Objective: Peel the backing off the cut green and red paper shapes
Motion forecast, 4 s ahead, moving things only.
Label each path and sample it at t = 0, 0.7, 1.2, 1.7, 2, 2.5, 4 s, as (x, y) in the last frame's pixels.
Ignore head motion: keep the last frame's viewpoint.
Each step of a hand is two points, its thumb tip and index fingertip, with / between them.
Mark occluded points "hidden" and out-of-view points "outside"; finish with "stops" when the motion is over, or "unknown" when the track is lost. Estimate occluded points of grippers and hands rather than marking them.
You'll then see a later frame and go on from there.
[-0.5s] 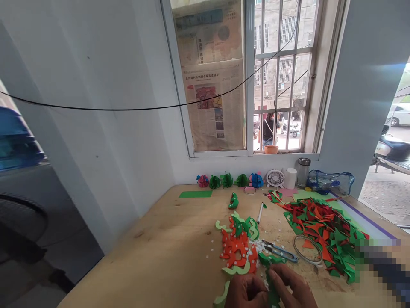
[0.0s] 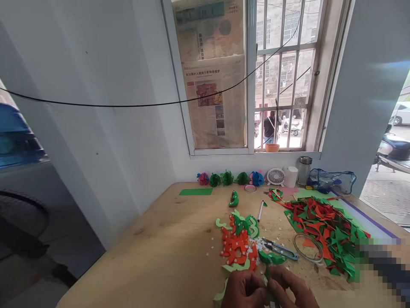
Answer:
green and red paper fish shape: (270, 293) (272, 289) (271, 279) (271, 282) (273, 286) (265, 277) (272, 281)
left hand: (272, 289)/(263, 297) (275, 281)/(270, 293) (273, 269)/(270, 280) (272, 273)/(268, 281) (273, 276)/(270, 285) (264, 269)/(261, 278) (274, 273)/(272, 282)

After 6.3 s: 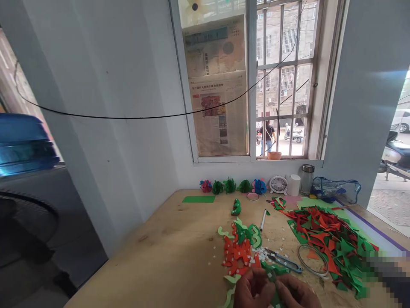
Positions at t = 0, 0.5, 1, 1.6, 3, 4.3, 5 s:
green and red paper fish shape: (274, 288) (274, 293) (274, 297) (273, 283) (272, 264) (266, 278) (264, 290)

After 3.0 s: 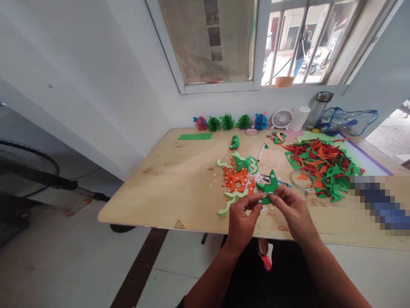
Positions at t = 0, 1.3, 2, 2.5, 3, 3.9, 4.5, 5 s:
green and red paper fish shape: (268, 188) (261, 197) (258, 205) (260, 208) (260, 207) (261, 205) (262, 206) (259, 216)
left hand: (262, 206)/(264, 197) (259, 208)/(256, 210) (262, 201)/(256, 205) (261, 202)/(256, 205) (262, 203)/(258, 206) (260, 203)/(259, 204) (257, 196)/(263, 194) (251, 199)/(257, 203)
right hand: (269, 194)/(270, 197) (261, 200)/(260, 208) (260, 206)/(255, 207) (263, 204)/(256, 209) (263, 202)/(258, 207) (263, 193)/(263, 201) (263, 198)/(258, 197) (258, 203)/(253, 208)

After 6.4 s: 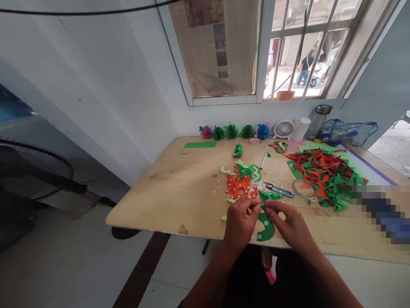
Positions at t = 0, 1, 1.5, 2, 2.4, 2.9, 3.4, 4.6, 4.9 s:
green and red paper fish shape: (265, 221) (264, 216) (263, 219) (267, 212) (268, 201) (267, 201) (267, 207) stops
left hand: (260, 206)/(264, 206) (259, 201)/(263, 204) (255, 200)/(259, 205) (249, 200)/(254, 199) (249, 199)/(250, 193) (267, 198)/(265, 198) (268, 205)/(265, 206) (269, 207)/(271, 208) (266, 205)/(267, 208)
right hand: (266, 209)/(261, 210) (264, 204)/(261, 207) (261, 205)/(258, 214) (269, 201)/(263, 203) (272, 193)/(266, 191) (270, 193)/(266, 191) (270, 193)/(267, 191) (279, 195)/(275, 189) (284, 188)/(275, 184)

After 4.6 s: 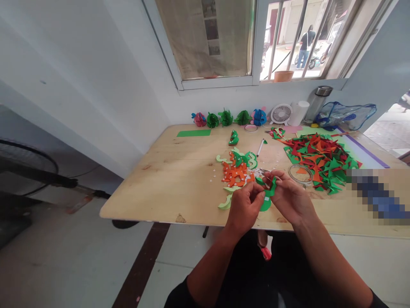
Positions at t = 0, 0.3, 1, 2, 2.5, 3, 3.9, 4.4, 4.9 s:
green and red paper fish shape: (267, 193) (265, 192) (262, 191) (264, 183) stops
left hand: (266, 194)/(267, 195) (263, 193)/(264, 195) (262, 191)/(259, 191) (262, 191)/(263, 190) (261, 191)/(264, 193) stops
right hand: (276, 183)/(272, 176) (281, 176)/(272, 172) (268, 190)/(265, 189) (265, 191)/(263, 191) (265, 191)/(262, 191) (267, 189)/(263, 191) stops

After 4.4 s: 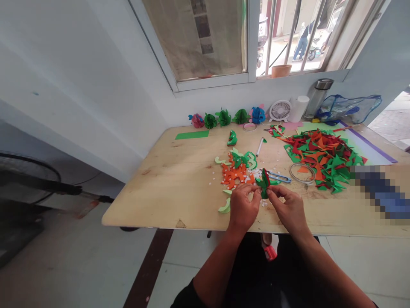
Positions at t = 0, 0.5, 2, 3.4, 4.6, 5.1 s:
green and red paper fish shape: (264, 185) (264, 185) (260, 190) (267, 195) (266, 185) (265, 185)
left hand: (259, 190)/(263, 192) (260, 191)/(264, 193) (258, 195)/(257, 194) (264, 202)/(260, 196) (259, 197)/(264, 192) (257, 195)/(261, 194)
right hand: (268, 191)/(264, 191) (267, 191)/(264, 191) (261, 196)/(261, 196) (268, 201)/(270, 200) (261, 196)/(260, 196) (260, 196)/(261, 201)

